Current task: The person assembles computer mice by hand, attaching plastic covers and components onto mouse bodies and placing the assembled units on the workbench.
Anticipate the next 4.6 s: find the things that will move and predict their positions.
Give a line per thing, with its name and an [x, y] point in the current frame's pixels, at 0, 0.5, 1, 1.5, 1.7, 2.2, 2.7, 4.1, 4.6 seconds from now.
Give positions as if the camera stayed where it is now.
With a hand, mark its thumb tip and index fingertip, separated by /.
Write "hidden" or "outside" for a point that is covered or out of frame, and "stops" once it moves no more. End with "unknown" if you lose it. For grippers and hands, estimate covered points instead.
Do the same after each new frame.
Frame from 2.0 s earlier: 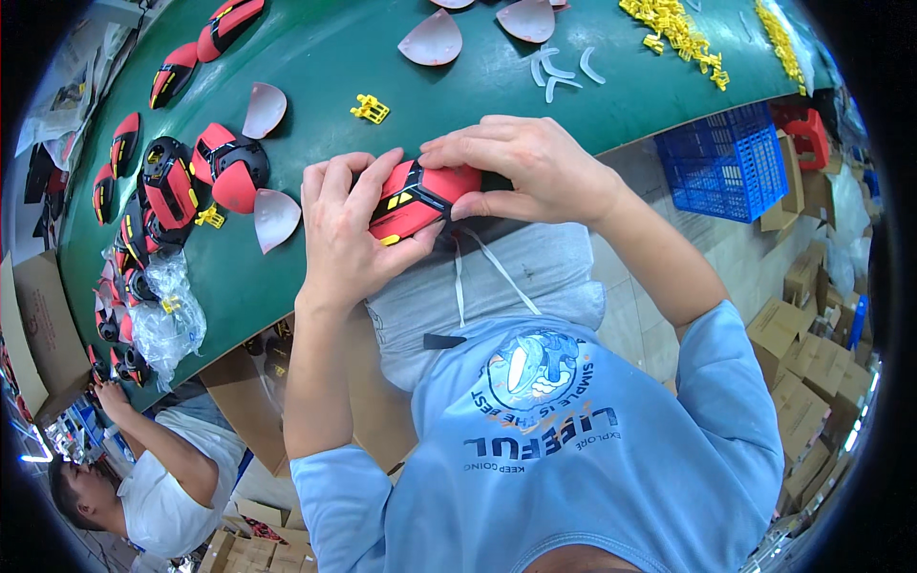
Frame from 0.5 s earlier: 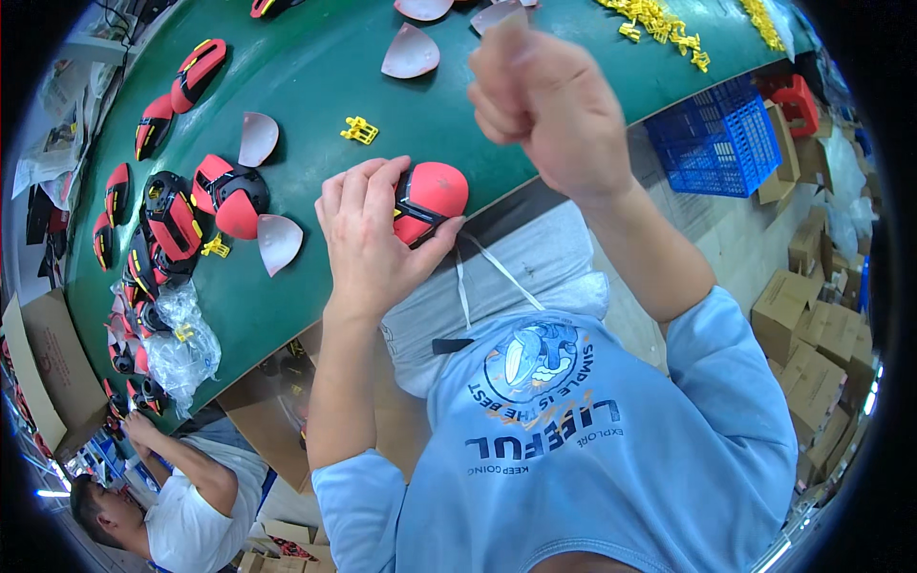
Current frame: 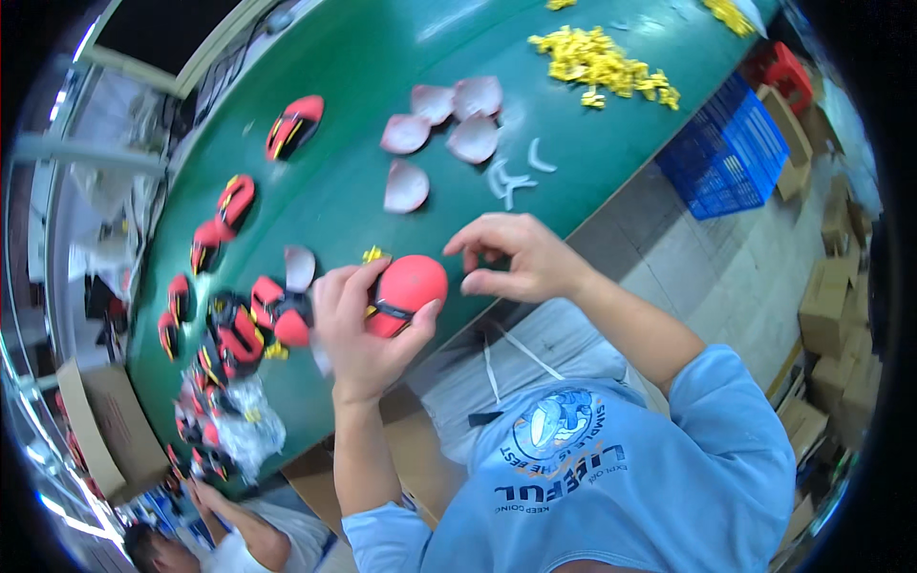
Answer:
red and black computer mouse: [403, 294] [288, 106] stops
red and black mouse body: [236, 329] [236, 329] [236, 329] [236, 329] [230, 358] [217, 347] [400, 320] [393, 325] [412, 335]
red curved mouse cover: [405, 188] [405, 188] [405, 188] [405, 188] [405, 188] [405, 188] [395, 183] [420, 169] [420, 169]
clear curved plastic strip: [537, 156] [537, 156] [537, 156] [537, 156] [537, 156] [537, 156] hidden [511, 167] hidden
left hand: [417, 310]/[375, 268] [307, 98]/[268, 94] [280, 430]/[271, 433] [231, 410]/[217, 412] [230, 349]/[197, 357] [243, 349]/[209, 338] [416, 328]/[371, 292] [408, 336]/[362, 307] [429, 342]/[399, 312]
right hand: [452, 290]/[443, 258] [435, 313]/[429, 289] [467, 280]/[464, 269] [477, 240]/[479, 237] [472, 246]/[476, 245] [450, 278]/[453, 268] [411, 194]/[394, 179] [522, 178]/[527, 162] [417, 310]/[398, 306]

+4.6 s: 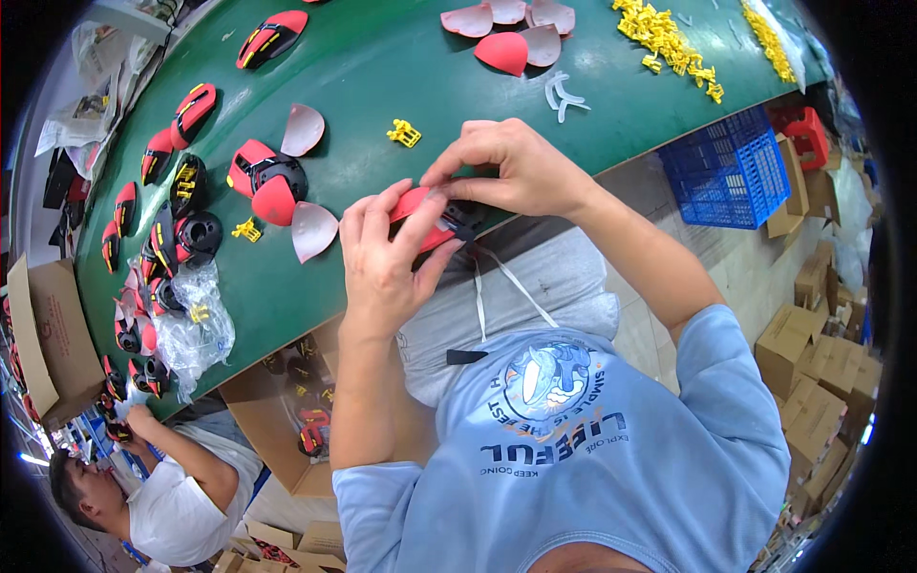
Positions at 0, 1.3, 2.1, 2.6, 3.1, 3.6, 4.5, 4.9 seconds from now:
red and black mouse body: [433, 222] [435, 209] [434, 210] [432, 210] [434, 213] [434, 200] [443, 201] [400, 81]
red curved mouse cover: [502, 53] [502, 53] [461, 166] [460, 197] [459, 202] [457, 191] [462, 191] [420, 62]
left hand: [444, 239]/[429, 189] [444, 237]/[439, 196] [435, 230]/[410, 181] [439, 231]/[410, 180] [443, 235]/[414, 177] [467, 222]/[437, 164] [466, 219]/[441, 168] [437, 103]/[395, 45]
right hand: [451, 193]/[433, 181] [459, 217]/[451, 186] [480, 168]/[453, 130] [469, 226]/[446, 170] [477, 231]/[450, 176] [484, 214]/[454, 166] [462, 118]/[461, 165] [544, 130]/[553, 171]

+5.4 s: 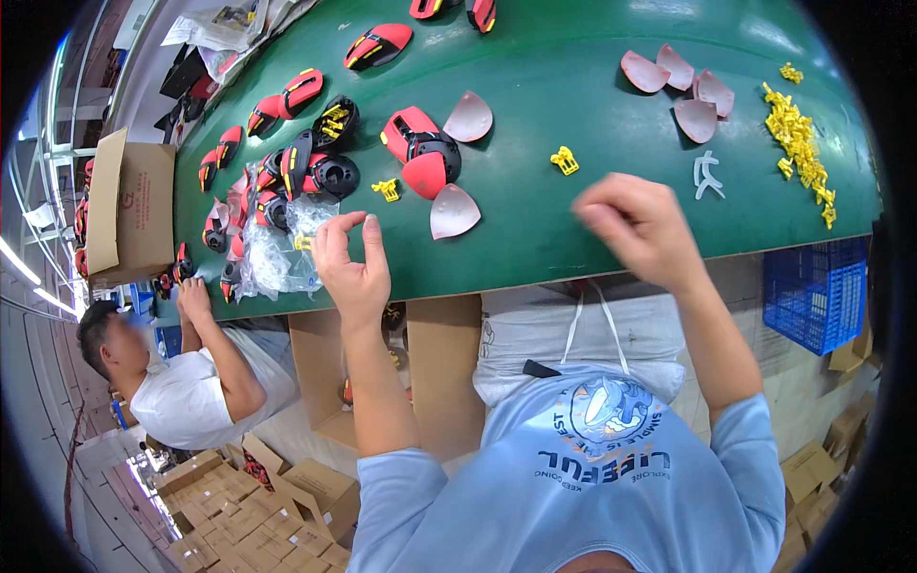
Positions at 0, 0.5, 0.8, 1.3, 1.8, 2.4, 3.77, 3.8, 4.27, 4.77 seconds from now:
red and black mouse body: [418, 142] [429, 139] [421, 147] [489, 199] [534, 222] [561, 235] [543, 232] [543, 234] [550, 224] [560, 230]
red curved mouse cover: [453, 212] [478, 227] [555, 223] [620, 207] [638, 199] [638, 199] [578, 204] [573, 204] [577, 216] [595, 218]
clear curved plastic strip: hidden hidden [714, 185] [714, 185] [693, 192] [567, 217] hidden hidden hidden hidden
left hand: [377, 214]/[365, 213] [397, 162]/[426, 111] [395, 162]/[421, 114] [484, 225]/[475, 164] [529, 245]/[524, 190] [559, 255]/[551, 195] [544, 249]/[539, 188] [545, 248]/[541, 187] [547, 253]/[543, 180] [550, 258]/[539, 176]
right hand: [584, 216]/[585, 207] [498, 243]/[497, 224] [564, 239]/[564, 221] [631, 205]/[620, 184] [706, 191]/[711, 186] [582, 237]/[585, 221] [612, 201]/[596, 191] [609, 205]/[594, 194] [582, 241]/[571, 196] [591, 256]/[586, 188]

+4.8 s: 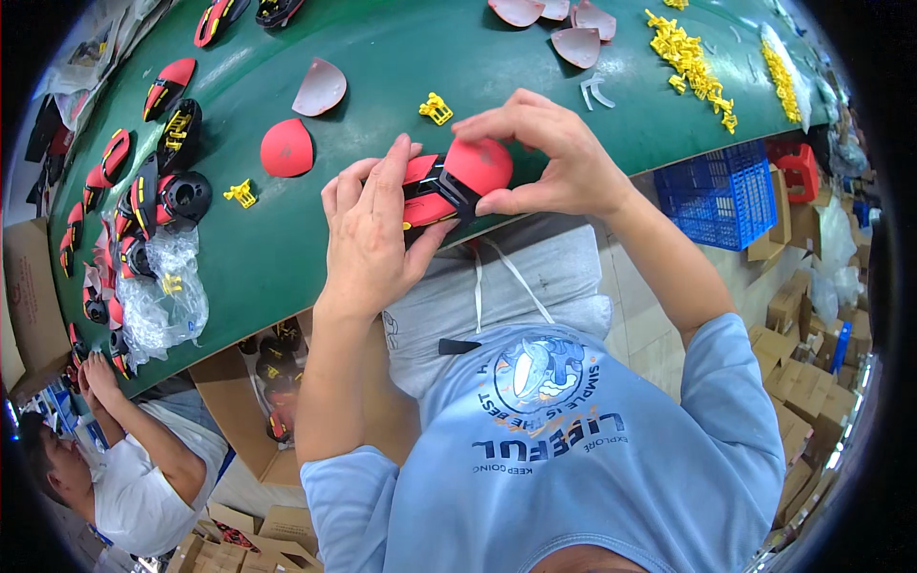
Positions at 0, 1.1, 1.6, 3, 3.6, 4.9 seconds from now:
red and black mouse body: [441, 189] [448, 197] [464, 193] outside stops
red and black mouse body: [178, 135] [178, 135] [178, 135] [178, 135] hidden [167, 107]
red curved mouse cover: [480, 165] [460, 182] [480, 185] outside stops
left hand: [437, 223]/[405, 133] [458, 204]/[441, 149] [467, 212]/[433, 155] [402, 12]/outside [225, 67]/[200, 54] [194, 117]/[165, 70]
right hand: [484, 207]/[464, 133] [523, 85]/[506, 138] [470, 228]/[450, 160] [543, 163]/[556, 185] [519, 191]/[541, 197] [513, 184]/[532, 185]

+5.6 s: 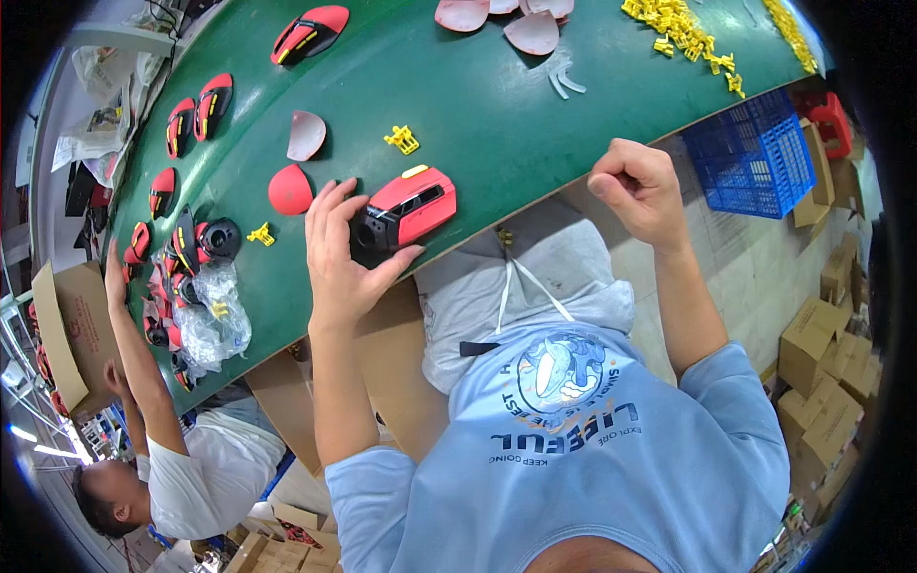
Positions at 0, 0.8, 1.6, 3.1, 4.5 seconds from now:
red and black mouse body: [405, 211] [395, 203] [388, 240] [419, 179] [475, 185]
clear curved plastic strip: [572, 83] [572, 83] [572, 83] [569, 75] [485, 175]
left hand: [415, 244]/[365, 202] [436, 259]/[422, 193] [434, 289]/[380, 202] [457, 195]/[407, 145] [478, 210]/[475, 165]
right hand: [586, 177]/[596, 178] [501, 246]/[497, 238] [505, 242]/[499, 219] [570, 95]/[580, 94] [497, 195]/[484, 156]

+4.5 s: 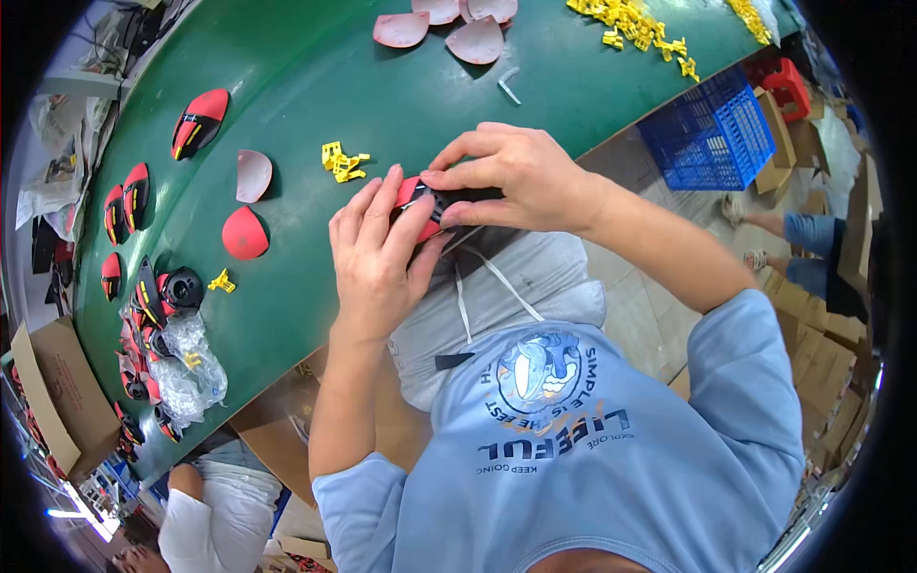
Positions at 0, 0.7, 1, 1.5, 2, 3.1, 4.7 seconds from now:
red and black mouse body: [427, 208] [421, 211] [426, 210] [426, 216] [428, 211] [433, 214] [409, 221]
red curved mouse cover: [476, 40] [476, 40] [478, 87] [438, 181] [462, 190] [459, 200] [420, 227]
left hand: [432, 234]/[424, 191] [426, 233]/[413, 190] [431, 231]/[398, 176] [441, 235]/[401, 170] [441, 237]/[392, 171] [440, 236]/[405, 173] [458, 231]/[421, 179]
right hand: [449, 219]/[432, 180] [508, 68]/[506, 54] [477, 73]/[458, 53] [462, 194]/[436, 160] [474, 221]/[447, 161] [476, 231]/[445, 179] [384, 204]/[377, 194]

